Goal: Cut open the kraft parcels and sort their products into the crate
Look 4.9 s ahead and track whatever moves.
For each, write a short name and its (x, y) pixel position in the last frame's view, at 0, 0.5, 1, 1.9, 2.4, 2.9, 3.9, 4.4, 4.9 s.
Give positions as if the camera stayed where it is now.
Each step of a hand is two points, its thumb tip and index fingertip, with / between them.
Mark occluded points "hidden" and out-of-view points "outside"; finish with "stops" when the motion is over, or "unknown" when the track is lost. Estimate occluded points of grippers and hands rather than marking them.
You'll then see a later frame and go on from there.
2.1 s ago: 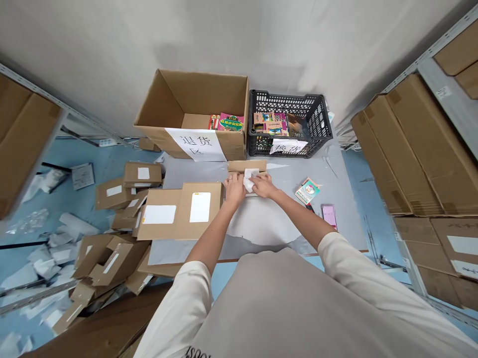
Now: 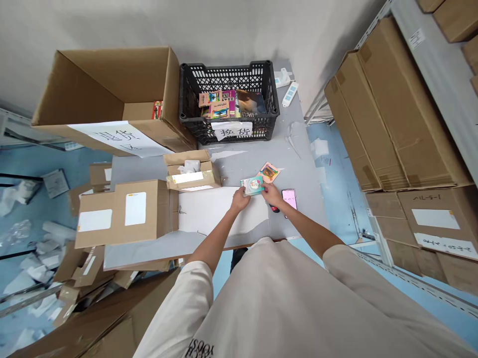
teal and white product pack: (253, 185) (245, 195) (242, 200) (239, 202) (241, 195) (232, 187) (230, 144) (226, 121) (227, 108)
left hand: (247, 197)/(245, 188) (239, 207)/(240, 200) (242, 212)/(240, 202) (243, 208)/(236, 204) (237, 201)/(235, 197) unknown
right hand: (262, 191)/(258, 186) (254, 196)/(251, 191) (248, 204)/(247, 199) (241, 198)/(241, 203) unknown

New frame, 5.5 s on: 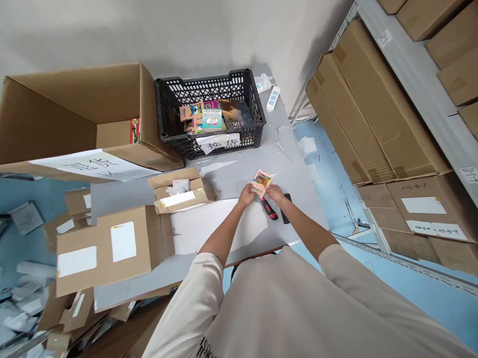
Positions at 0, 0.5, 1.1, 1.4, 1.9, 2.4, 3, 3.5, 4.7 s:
orange-pink product pack: (261, 183) (258, 193) (246, 199) (248, 203) (240, 204) (246, 202) (235, 205) (261, 213) (198, 199)
left hand: (256, 192)/(254, 186) (249, 189)/(252, 180) (240, 201)/(239, 202) stops

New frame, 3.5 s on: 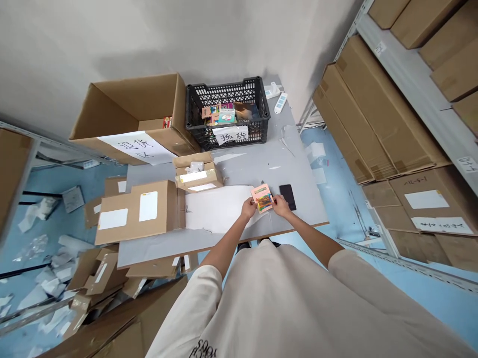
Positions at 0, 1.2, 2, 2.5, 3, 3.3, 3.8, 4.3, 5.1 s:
opened kraft parcel box: (197, 173) (197, 173) (197, 173) (201, 175) (204, 171) (199, 173) (131, 206) (33, 281) hidden
crumpled white packing paper: (196, 167) (196, 167) (196, 167) (201, 170) (205, 166) (198, 168) (124, 200) (26, 278) hidden
orange-pink product pack: (263, 198) (210, 175) (141, 127) hidden hidden hidden hidden hidden hidden
left hand: (260, 202)/(257, 201) (203, 189)/(203, 189) (165, 163)/(162, 156) (190, 189)/(186, 180) (198, 194)/(194, 182) (194, 200)/(187, 187) (136, 237)/(114, 229) (64, 299)/(32, 306) (158, 240)/(152, 230)
right hand: (272, 203)/(271, 202) (213, 184)/(218, 179) (168, 155)/(173, 151) (216, 176)/(220, 174) (223, 177)/(223, 175) (221, 180)/(220, 176) (157, 202)/(157, 198) (70, 269)/(65, 258) (172, 191)/(175, 181)

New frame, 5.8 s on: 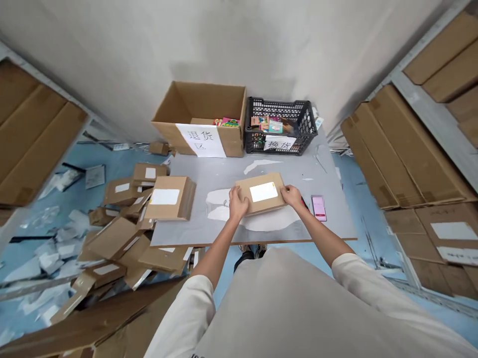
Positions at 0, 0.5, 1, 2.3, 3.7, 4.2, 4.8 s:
taped kraft parcel with white labels: (261, 194) (268, 199) (273, 191) (272, 194) (270, 182) (255, 181) (273, 178)
left hand: (245, 199)/(240, 186) (250, 191)/(241, 182) (249, 182)/(245, 183) (251, 194)/(246, 193) (256, 192)/(258, 188) (253, 188)/(252, 178) (258, 188)/(261, 178)
right hand: (281, 188)/(282, 189) (287, 186)/(288, 183) (294, 181)/(293, 184) (291, 194)/(295, 193) (291, 183)/(289, 179) (265, 181)/(271, 179) (285, 181)/(292, 174)

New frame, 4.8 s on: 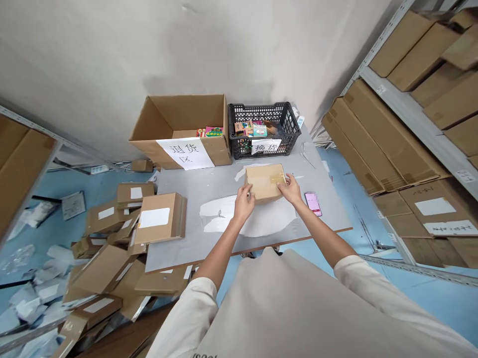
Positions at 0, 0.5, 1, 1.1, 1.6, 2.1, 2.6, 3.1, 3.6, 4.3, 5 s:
taped kraft parcel with white labels: (265, 183) (255, 183) (242, 189) (240, 190) (256, 194) stops
red and black utility knife: (297, 201) (297, 201) (297, 201) (297, 201) (295, 199) (294, 197) (295, 180) (253, 191) (250, 192) (255, 191) (259, 191)
left hand: (252, 195)/(253, 185) (271, 192)/(270, 184) (225, 198)/(223, 189) (220, 201)/(220, 192) (237, 206)/(236, 196) (250, 210)/(248, 201) (248, 211)/(249, 200) (248, 213)/(247, 200) stops
right hand: (277, 184)/(282, 175) (279, 174)/(272, 177) (262, 193)/(267, 190) (260, 193)/(265, 190) (280, 196)/(282, 194) (294, 204)/(297, 200) (296, 181)/(293, 184) (254, 193)/(251, 192) (251, 194)/(249, 192) (258, 193)/(257, 192) (262, 193)/(262, 193)

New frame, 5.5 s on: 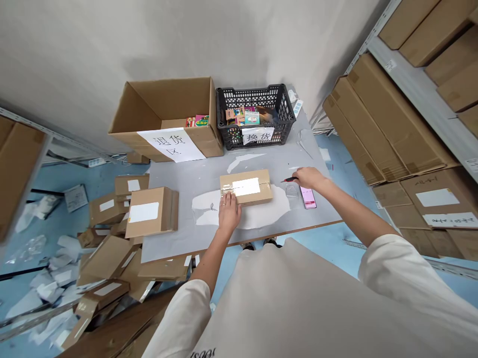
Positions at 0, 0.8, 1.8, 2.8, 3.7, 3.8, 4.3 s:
red and black utility knife: (291, 179) (281, 181) (283, 186) (280, 186) (281, 183) (280, 183) (274, 170)
left hand: (239, 205)/(236, 193) (260, 202)/(260, 186) (252, 185)/(254, 174) (255, 184)/(255, 173) (255, 184)/(255, 176) (255, 184)/(255, 176) (255, 192)/(252, 180)
right hand: (292, 182)/(292, 182) (283, 184)/(283, 185) (284, 187)/(279, 185) (282, 190)/(278, 185) (285, 187)/(279, 181) (285, 185)/(280, 180) (274, 174)/(272, 168)

